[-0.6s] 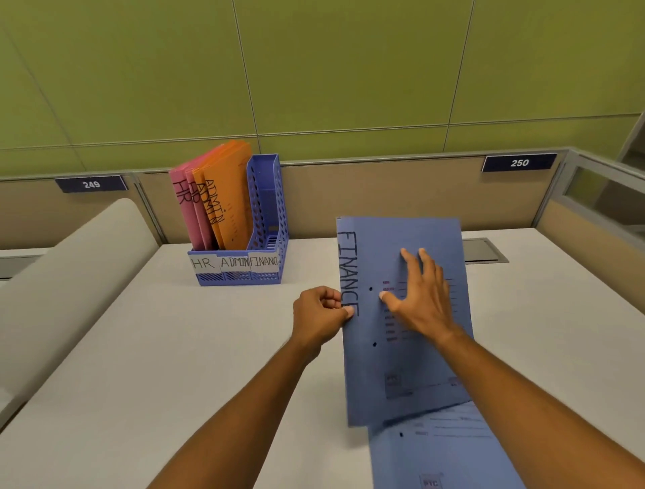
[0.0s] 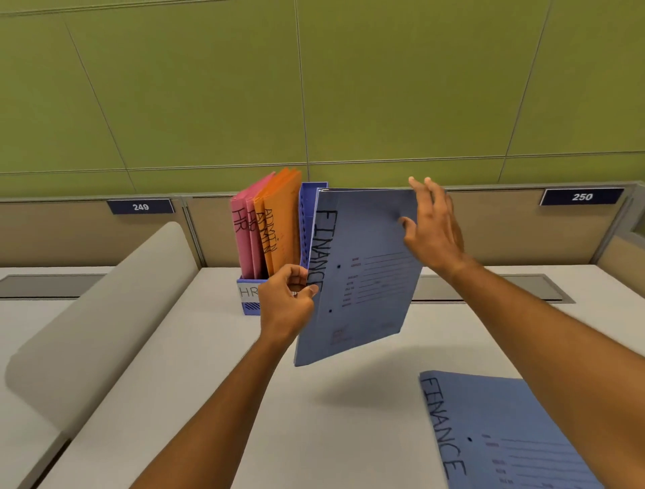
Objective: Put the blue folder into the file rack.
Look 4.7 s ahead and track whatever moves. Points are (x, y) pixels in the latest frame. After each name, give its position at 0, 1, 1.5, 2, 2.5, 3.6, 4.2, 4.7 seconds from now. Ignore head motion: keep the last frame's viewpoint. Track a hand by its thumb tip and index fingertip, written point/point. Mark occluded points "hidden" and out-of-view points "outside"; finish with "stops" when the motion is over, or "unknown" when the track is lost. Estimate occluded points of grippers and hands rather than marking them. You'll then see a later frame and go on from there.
blue FINANCE folder: (361, 270) (291, 200) (299, 188) (303, 202) (310, 216) (305, 227) stops
left hand: (315, 284)/(306, 273) (275, 234)/(263, 226) (286, 224)/(275, 217) (294, 232)/(284, 225) (297, 241)/(276, 213) (302, 251)/(271, 208) (346, 305)/(319, 256) (422, 394)/(387, 336)
right hand: (403, 217)/(410, 179) (306, 137)/(303, 124) (312, 130)/(306, 119) (310, 142)/(305, 133) (318, 185)/(310, 147) (313, 237)/(325, 197) (374, 304)/(396, 261) (455, 382)/(480, 334)

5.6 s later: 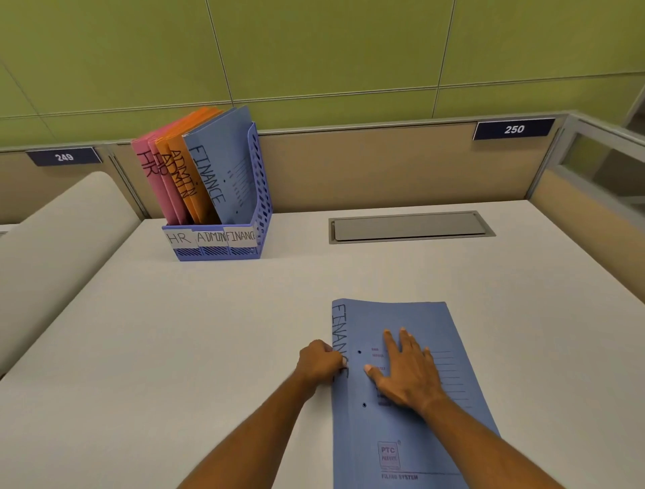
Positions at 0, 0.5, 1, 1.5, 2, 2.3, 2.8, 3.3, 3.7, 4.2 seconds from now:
blue FINANCE folder: (408, 398) (402, 381) (363, 310) (279, 228) (223, 182) (198, 151) (199, 135) (213, 134) (211, 135) (219, 152)
left hand: (344, 363)/(338, 364) (344, 346)/(339, 350) (300, 278)/(295, 277) (225, 228)/(216, 218) (177, 192)/(162, 181) (166, 171)/(151, 164) (183, 160)/(169, 151) (200, 156)/(187, 150) (200, 158)/(186, 152) (206, 169)/(192, 161)
right hand: (366, 364)/(389, 327) (368, 352)/(387, 314) (342, 278)/(359, 238) (289, 179)/(300, 138) (234, 112)/(231, 93) (203, 75)/(200, 59) (198, 59)/(193, 45) (210, 60)/(203, 48) (206, 62)/(199, 49) (210, 86)/(204, 76)

